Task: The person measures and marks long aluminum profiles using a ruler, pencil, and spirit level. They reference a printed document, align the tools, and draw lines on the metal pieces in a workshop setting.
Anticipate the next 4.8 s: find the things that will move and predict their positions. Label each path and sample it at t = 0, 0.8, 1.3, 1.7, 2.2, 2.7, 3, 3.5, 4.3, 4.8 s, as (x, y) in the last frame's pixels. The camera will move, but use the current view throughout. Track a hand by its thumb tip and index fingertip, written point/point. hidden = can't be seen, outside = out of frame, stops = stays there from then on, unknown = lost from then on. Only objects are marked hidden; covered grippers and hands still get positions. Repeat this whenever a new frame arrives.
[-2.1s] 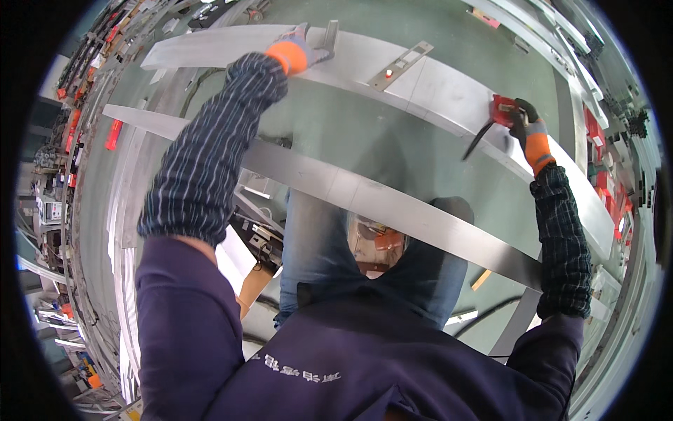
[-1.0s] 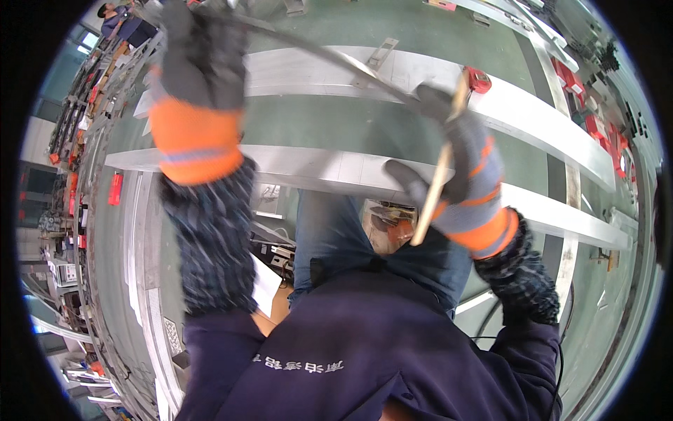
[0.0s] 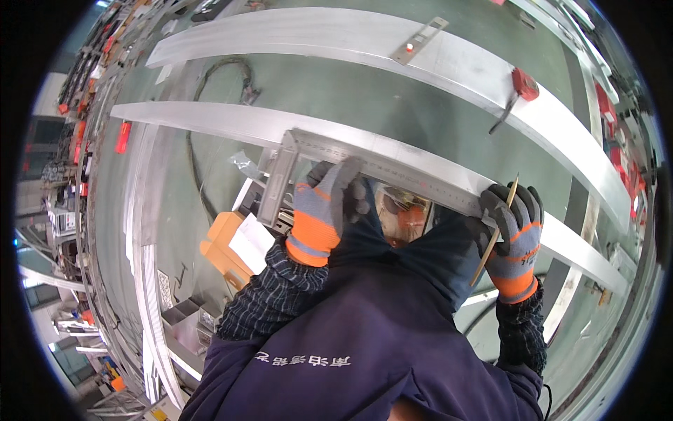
wooden pencil: (496, 232) (493, 231) (497, 233) (494, 234) (487, 231) (485, 229) stops
left hand: (349, 163)/(358, 169) (342, 158)/(345, 181) (346, 155)/(349, 179) (350, 176)/(348, 184) (357, 204)/(353, 166) (362, 193)/(355, 161) (353, 188)/(355, 174) (350, 167)/(352, 181) (346, 176)/(353, 169) (351, 167)/(352, 180)
right hand: (475, 227)/(488, 198) (470, 225)/(482, 198) (473, 224)/(483, 200) (479, 223)/(485, 204) (479, 217)/(479, 194) (468, 221)/(476, 204) (465, 225)/(472, 205) (465, 223)/(474, 207) (465, 222)/(473, 205) (471, 225)/(470, 199)

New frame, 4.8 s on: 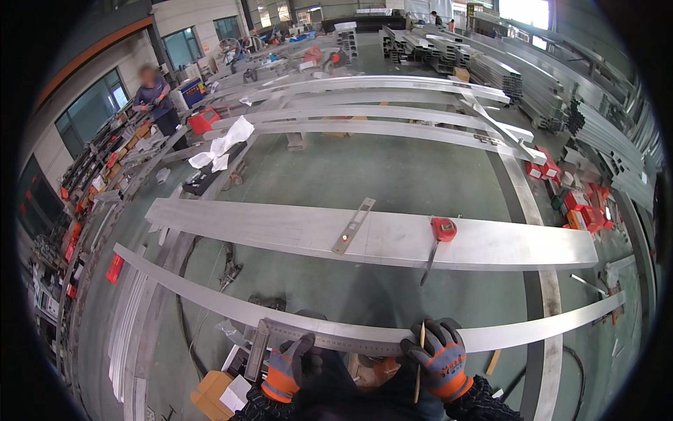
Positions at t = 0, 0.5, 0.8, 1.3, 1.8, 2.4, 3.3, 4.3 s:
steel L-shaped try square ruler: (334, 342) (332, 342) (335, 342) (335, 342) (331, 341) (332, 342) (331, 336) (298, 324)
wooden pencil: (420, 361) (420, 360) (426, 361) (428, 357) (435, 357) (435, 357) (419, 336) (294, 285)
left hand: (311, 339)/(314, 347) (317, 354)/(315, 340) (300, 332)/(310, 348) (300, 332)/(308, 348) (308, 332)/(318, 353) (309, 333)/(320, 356) (312, 331)/(323, 345) (325, 351)/(326, 339)
right hand: (413, 360)/(405, 343) (411, 357)/(406, 342) (411, 359)/(413, 342) (411, 359)/(411, 340) (422, 356)/(418, 340) (424, 356)/(415, 341) (400, 329)/(390, 311) (272, 300)/(293, 298)

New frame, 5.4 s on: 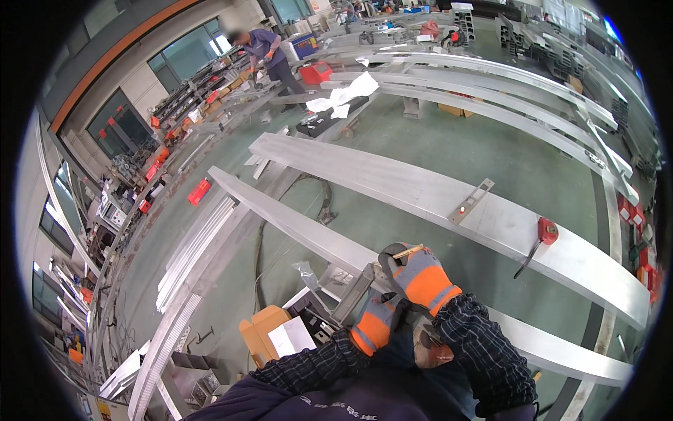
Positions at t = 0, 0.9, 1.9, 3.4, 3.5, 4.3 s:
steel L-shaped try square ruler: (381, 279) (425, 302) (422, 323) (582, 253) (581, 252) (576, 268)
wooden pencil: (404, 253) (500, 296) (551, 345) (584, 285) (584, 285) hidden
left hand: (404, 317)/(411, 296) (405, 288)/(408, 302) (398, 306)/(400, 323) (368, 258)/(381, 264) (365, 257)/(379, 263) (281, 297)/(290, 296)
right hand: (385, 263)/(393, 262) (478, 303)/(480, 294) (535, 334)/(526, 324) (586, 286)/(595, 275) (585, 285)/(595, 275) (614, 267)/(615, 260)

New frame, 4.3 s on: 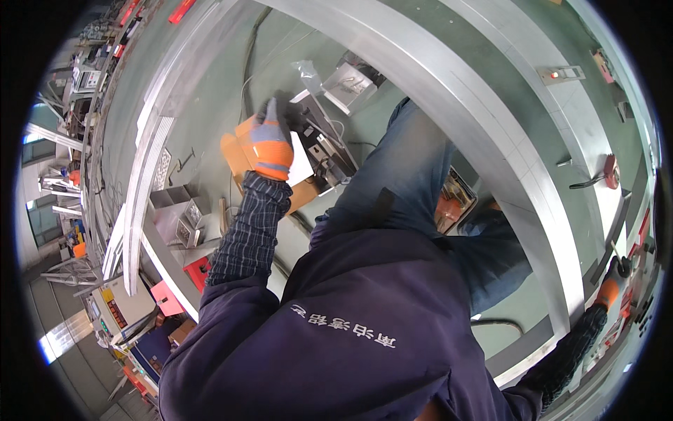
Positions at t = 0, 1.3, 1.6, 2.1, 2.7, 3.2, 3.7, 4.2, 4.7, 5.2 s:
wooden pencil: hidden hidden hidden hidden hidden hidden hidden (585, 271) (575, 262) (572, 260)
white plastic slotted template bar: hidden (327, 137) (327, 137) (332, 151) (334, 159) (314, 123) (313, 75) (555, 171) (560, 196) (555, 198)
left hand: (278, 100)/(290, 99) (377, 175)/(382, 171) (336, 145)/(336, 144) (331, 155)/(322, 158) (334, 160)/(331, 160) (305, 134)/(295, 140) (273, 90)/(281, 101) (516, 116)/(516, 119) (511, 113)/(507, 97) (492, 126)/(517, 110)
right hand: (617, 258)/(621, 254) (628, 276)/(626, 274) (629, 287)/(633, 287) (613, 319)/(616, 319) (612, 321)/(615, 320) (614, 320)/(615, 317) (609, 325)/(619, 317) (567, 247)/(596, 239) (567, 257)/(577, 243) (564, 252)/(574, 241)

